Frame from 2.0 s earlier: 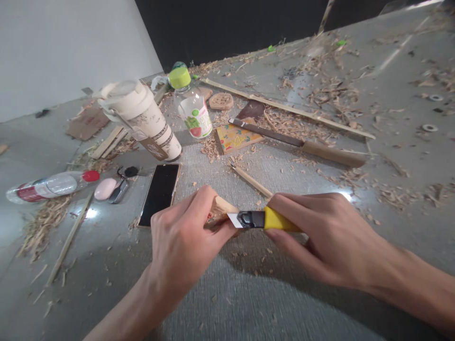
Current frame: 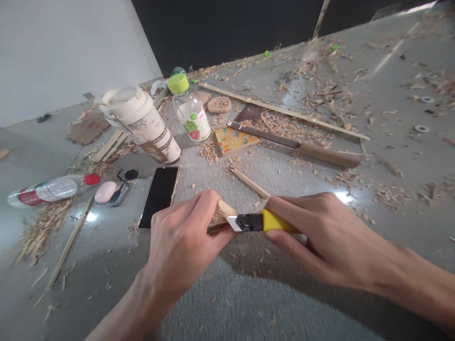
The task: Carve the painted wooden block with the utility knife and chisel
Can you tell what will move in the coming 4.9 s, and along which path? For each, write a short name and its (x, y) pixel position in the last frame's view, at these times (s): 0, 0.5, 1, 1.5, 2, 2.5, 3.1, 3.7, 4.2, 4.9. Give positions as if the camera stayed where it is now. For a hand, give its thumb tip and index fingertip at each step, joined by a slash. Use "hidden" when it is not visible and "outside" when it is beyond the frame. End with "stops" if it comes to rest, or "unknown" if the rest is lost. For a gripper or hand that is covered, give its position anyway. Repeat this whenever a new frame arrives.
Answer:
wooden block painted with orange corn and red flowers: (221, 215) (223, 227) (232, 242) (230, 241) (230, 237) (230, 230) (230, 210) (242, 212) (239, 219) (244, 210)
yellow utility knife: (274, 221) (273, 220) (271, 219) (264, 214) (280, 192) (278, 199) (275, 215) (280, 204) (272, 213) (275, 222)
left hand: (228, 217)/(217, 223) (250, 230)/(220, 223) (250, 222)/(213, 228) (243, 214)/(209, 226) (239, 213)/(223, 219) (235, 223)/(231, 212) (234, 213)/(231, 210) (250, 221)/(235, 191) (264, 235)/(233, 194) (270, 235)/(256, 200)
right hand: (264, 231)/(287, 238) (265, 227)/(284, 234) (265, 224)/(281, 230) (256, 219)/(272, 221) (269, 197)/(287, 205) (261, 203)/(282, 210) (259, 227)/(278, 227) (265, 210)/(276, 217) (258, 228)/(271, 216) (270, 227)/(280, 228)

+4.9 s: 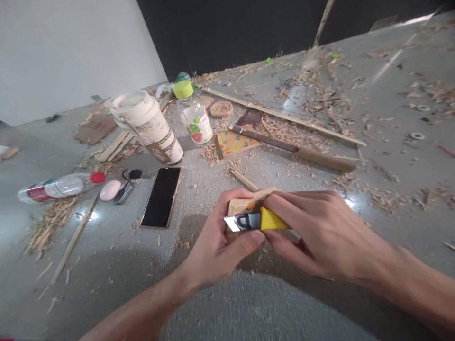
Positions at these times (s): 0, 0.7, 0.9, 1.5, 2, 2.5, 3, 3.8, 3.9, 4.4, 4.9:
wooden block painted with orange corn and red flowers: (242, 208) (234, 210) (238, 210) (234, 206) (237, 207) (239, 207) (238, 207) (235, 207) (235, 207) (239, 220) (235, 221)
yellow utility knife: (272, 221) (265, 217) (270, 218) (266, 217) (267, 219) (267, 218) (266, 217) (264, 217) (264, 217) (258, 215) (265, 211)
left hand: (266, 232)/(254, 200) (276, 252)/(253, 201) (271, 244)/(253, 202) (264, 228)/(247, 202) (263, 227)/(251, 201) (264, 227)/(251, 201) (260, 221)/(251, 201) (260, 223)/(246, 203) (258, 222)/(246, 203) (246, 215)/(238, 201) (259, 222)/(239, 198)
right hand: (266, 225)/(276, 227) (265, 225)/(254, 216) (266, 222)/(260, 219) (263, 221)/(256, 209) (262, 224)/(271, 226) (263, 224)/(276, 227) (261, 222)/(274, 226) (262, 218)/(268, 221) (261, 217)/(266, 220) (252, 217)/(262, 220) (258, 217)/(271, 220)

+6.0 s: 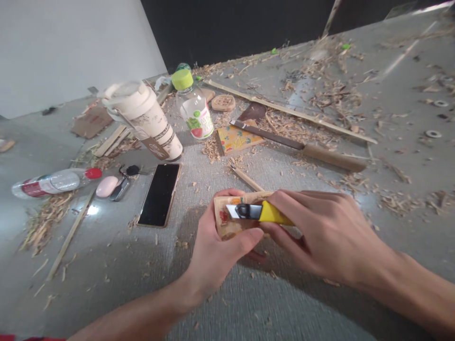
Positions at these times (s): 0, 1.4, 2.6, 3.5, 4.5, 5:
wooden block painted with orange corn and red flowers: (239, 223) (241, 215) (242, 230) (227, 215) (219, 252) (223, 262)
yellow utility knife: (272, 214) (269, 216) (290, 190) (280, 199) (294, 212) (281, 219)
left hand: (264, 225)/(240, 198) (263, 224)/(241, 199) (246, 223)/(235, 207) (231, 205)/(236, 194) (229, 225)/(217, 211) (240, 237)/(226, 233)
right hand: (266, 218)/(276, 219) (266, 220)/(267, 215) (271, 194)/(291, 200) (262, 211)/(287, 208) (279, 230)/(303, 221) (273, 239)/(294, 228)

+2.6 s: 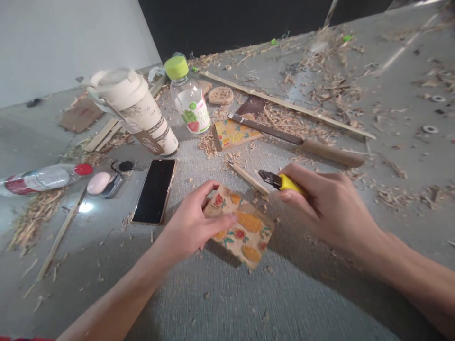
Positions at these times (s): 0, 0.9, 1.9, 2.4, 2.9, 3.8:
wooden block painted with orange corn and red flowers: (240, 227) (225, 213) (216, 250) (220, 261) (214, 269) (208, 273)
yellow utility knife: (289, 186) (279, 196) (294, 209) (280, 216) (270, 216) (278, 206)
left hand: (244, 220)/(232, 204) (229, 202)/(234, 191) (227, 223)/(214, 208) (238, 236)/(224, 231) (228, 243)/(204, 252) (219, 243)/(205, 229)
right hand: (271, 190)/(291, 196) (261, 208)/(286, 204) (279, 228)/(302, 217) (272, 236)/(293, 224) (270, 214)/(279, 226) (287, 184)/(305, 213)

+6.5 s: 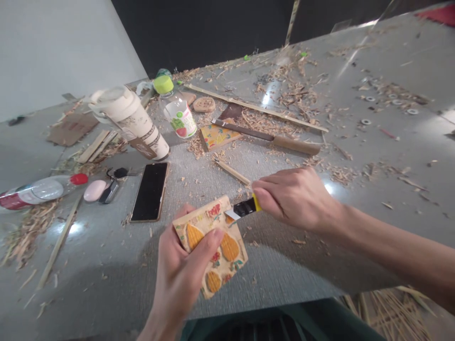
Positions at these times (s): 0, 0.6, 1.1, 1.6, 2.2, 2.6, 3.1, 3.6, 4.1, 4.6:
wooden block painted with orange corn and red flowers: (212, 246) (211, 251) (210, 247) (214, 274) (213, 250) (208, 277) (197, 223) (201, 226) stops
yellow utility knife: (256, 203) (281, 161) (251, 207) (300, 134) (253, 206) (310, 125) (253, 194) (250, 202) (249, 211) (242, 210)
left hand: (230, 222)/(215, 230) (218, 227)/(205, 220) (224, 219)/(213, 220) (217, 233)/(204, 225) (223, 221)/(214, 218) (213, 240)/(195, 232) (211, 206)/(193, 199) (203, 193)/(196, 207) (205, 197)/(197, 212) (205, 199)/(197, 213)
right hand: (252, 188)/(269, 203) (284, 146)/(300, 173) (248, 191)/(263, 206) (292, 131)/(309, 163) (249, 193)/(266, 209) (303, 119)/(317, 150) (243, 189)/(265, 211) (240, 199)/(272, 217) (241, 204)/(271, 226) (237, 204)/(268, 224)

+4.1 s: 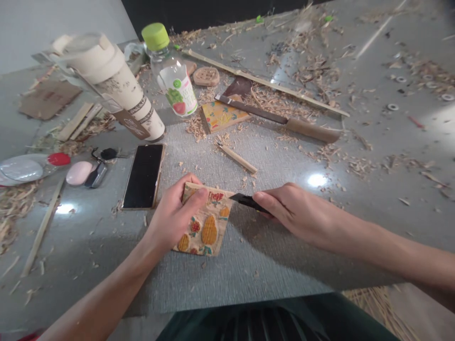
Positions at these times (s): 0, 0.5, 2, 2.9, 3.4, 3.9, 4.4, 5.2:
wooden block painted with orange corn and red flowers: (203, 221) (203, 221) (203, 219) (206, 216) (209, 194) (208, 198) (209, 197) (213, 196)
yellow utility knife: (259, 205) (251, 204) (255, 205) (272, 146) (286, 151) stops
small wooden-handled chisel: (237, 158) (237, 158) (237, 158) (237, 158) (239, 156) (256, 189) (250, 193) (245, 203)
left hand: (206, 186)/(197, 202) (206, 189)/(197, 204) (205, 186)/(196, 203) (209, 185)/(200, 199) (221, 205)/(212, 172) (213, 215)/(214, 176) (209, 210)/(214, 176) (224, 212)/(217, 178)
right hand: (248, 196)/(278, 220) (244, 195)/(275, 218) (247, 195)/(278, 221) (273, 146)/(283, 160) (255, 161)/(252, 162) (267, 188)/(269, 194) (259, 196)/(271, 200) (263, 206)/(269, 212)

